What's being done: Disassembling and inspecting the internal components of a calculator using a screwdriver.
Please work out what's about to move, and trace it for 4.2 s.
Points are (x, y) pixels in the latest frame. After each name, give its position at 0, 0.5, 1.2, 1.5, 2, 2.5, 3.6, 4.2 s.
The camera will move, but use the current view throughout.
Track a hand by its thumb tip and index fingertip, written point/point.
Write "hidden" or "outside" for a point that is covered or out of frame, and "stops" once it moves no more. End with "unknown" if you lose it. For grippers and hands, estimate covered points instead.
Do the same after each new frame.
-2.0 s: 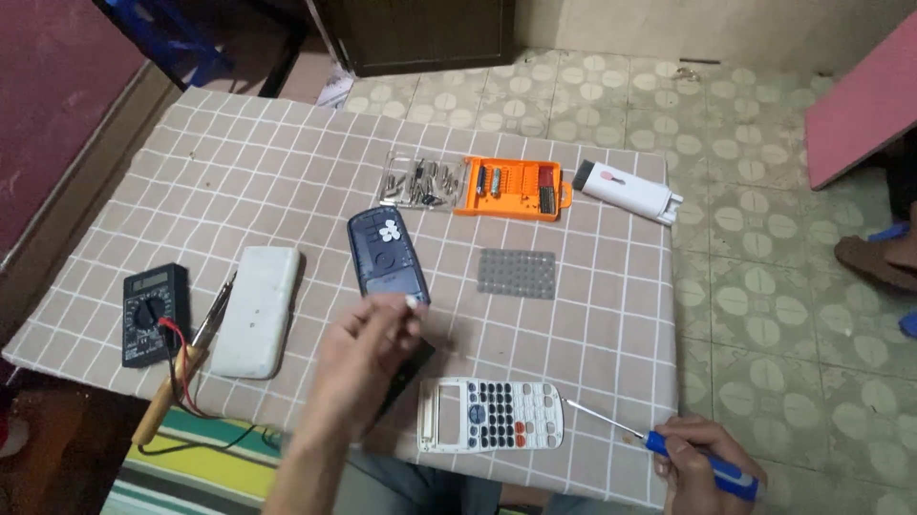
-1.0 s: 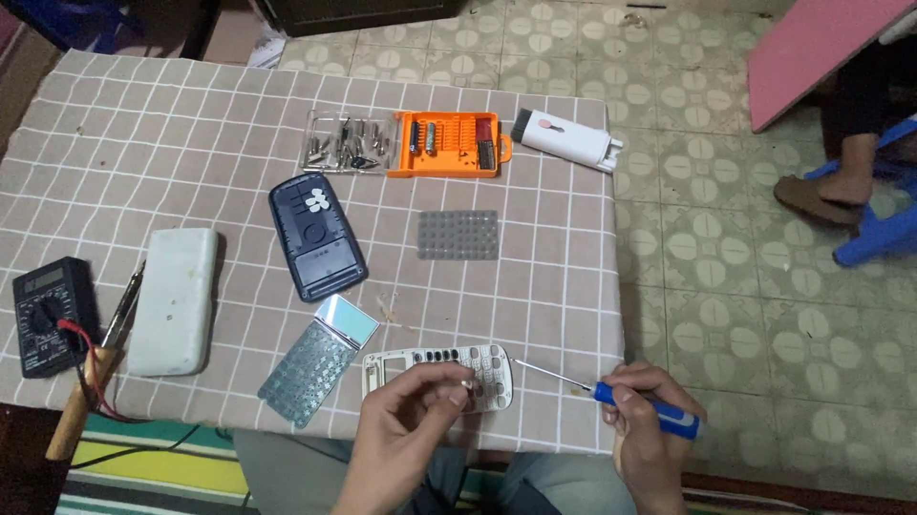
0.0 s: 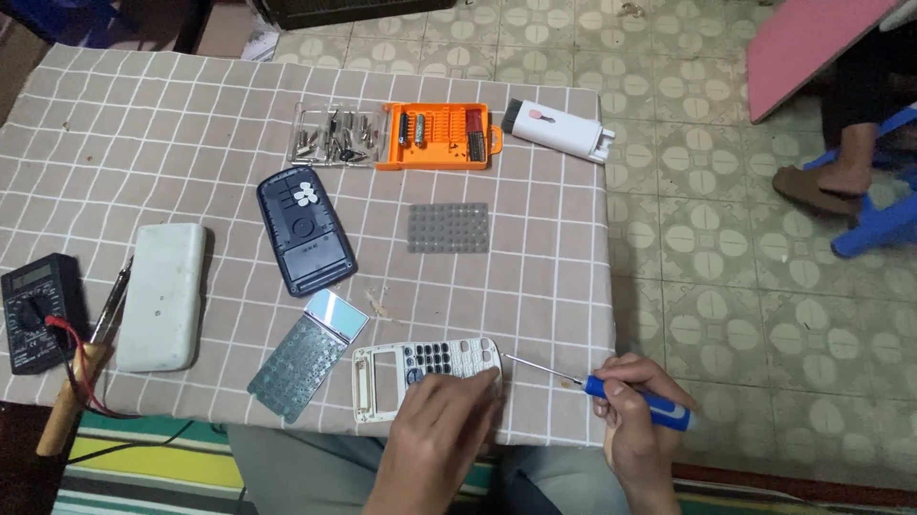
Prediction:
blue-handled screwdriver: (599, 388) (599, 392) (596, 400) (599, 393) (604, 391) (605, 388) (578, 399) (593, 392)
small white calculator key: hidden hidden hidden hidden (325, 272) (417, 380) hidden hidden
left hand: (496, 415)/(490, 368) (497, 421)/(485, 370) (291, 254)/(285, 236) (295, 201)/(303, 199) (316, 283)/(328, 269) (415, 385)/(417, 367) (382, 358)/(379, 318) (290, 194)/(298, 182)
right hand: (612, 380)/(602, 385) (609, 384)/(599, 391) (606, 391)/(595, 396) (610, 384)/(598, 385) (618, 383)/(601, 387) (619, 386)/(607, 382) (584, 392)/(573, 390) (603, 378)/(588, 388)

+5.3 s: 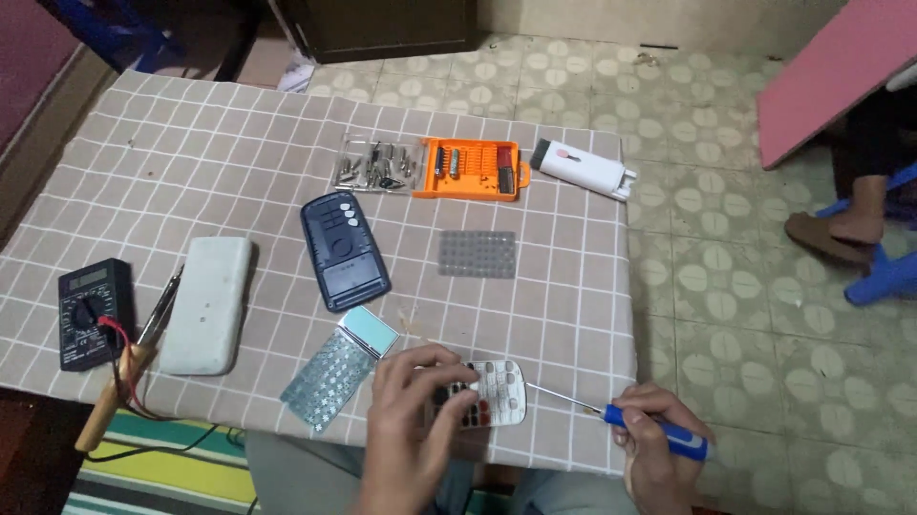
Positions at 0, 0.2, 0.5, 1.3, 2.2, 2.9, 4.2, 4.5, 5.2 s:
small white calculator key: hidden hidden hidden hidden hidden (408, 350) (397, 421) (440, 433) (469, 446)
left hand: (468, 391)/(474, 377) (502, 381)/(505, 366) (509, 372)/(515, 359) (499, 439)/(477, 344) (347, 225)/(350, 212) (392, 349)/(411, 342) (393, 444)/(403, 407) (435, 448)/(448, 417) (467, 453)/(472, 435)
right hand: (631, 410)/(618, 414) (627, 408)/(617, 416) (630, 411)/(615, 418) (605, 405)/(599, 403) (623, 389)/(613, 391) stops

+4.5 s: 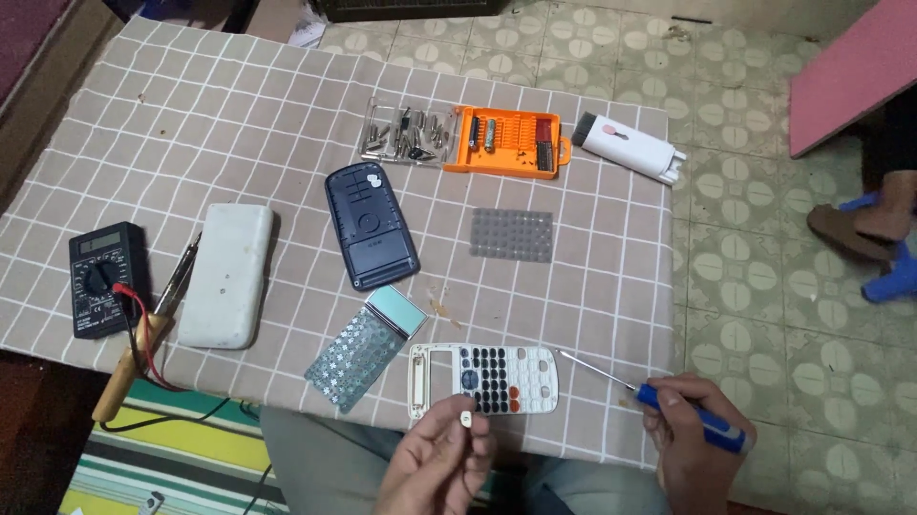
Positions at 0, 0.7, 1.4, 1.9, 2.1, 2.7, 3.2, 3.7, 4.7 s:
blue-handled screwdriver: (652, 396) (650, 399) (651, 398) (651, 398) (651, 397) (650, 398) (650, 399) (651, 399) (634, 418)
small white calculator key: (466, 419) (499, 435) (500, 444) (499, 456) (494, 459) (510, 447) (527, 432) (534, 390) hidden
left hand: (461, 434)/(473, 403) (497, 443)/(502, 424) (497, 456)/(496, 440) (494, 460)/(500, 445) (494, 463)/(497, 451) (518, 442)/(518, 432) (527, 435)/(525, 428) (533, 402)/(542, 394) (492, 374)/(504, 362)
right hand: (665, 389)/(654, 390) (663, 390)/(650, 391) (664, 389)/(652, 392) (665, 390)/(652, 391) (665, 390)/(653, 391) (666, 390)/(653, 391) (665, 391)/(653, 392) (666, 390)/(653, 391) (642, 407)/(635, 408)

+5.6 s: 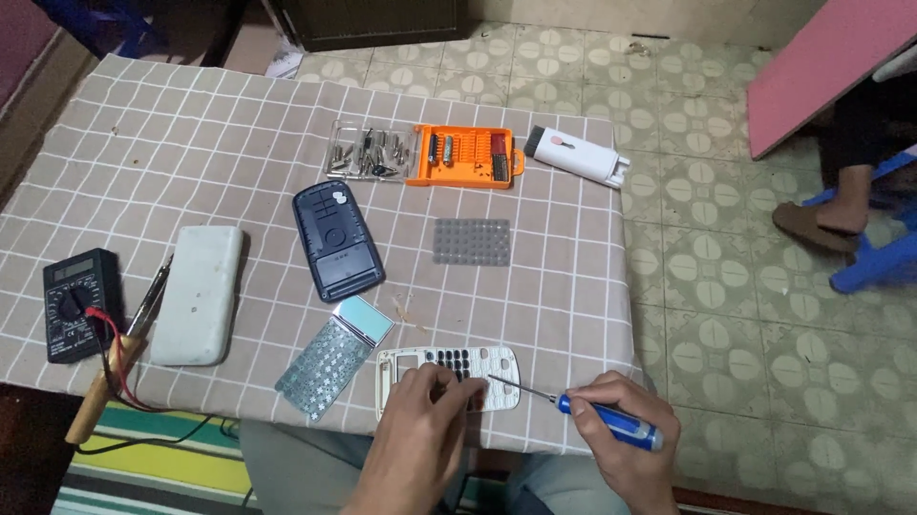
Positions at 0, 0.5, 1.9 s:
left hand: (467, 418)/(484, 382) (467, 413)/(485, 373) (462, 441)/(488, 393)

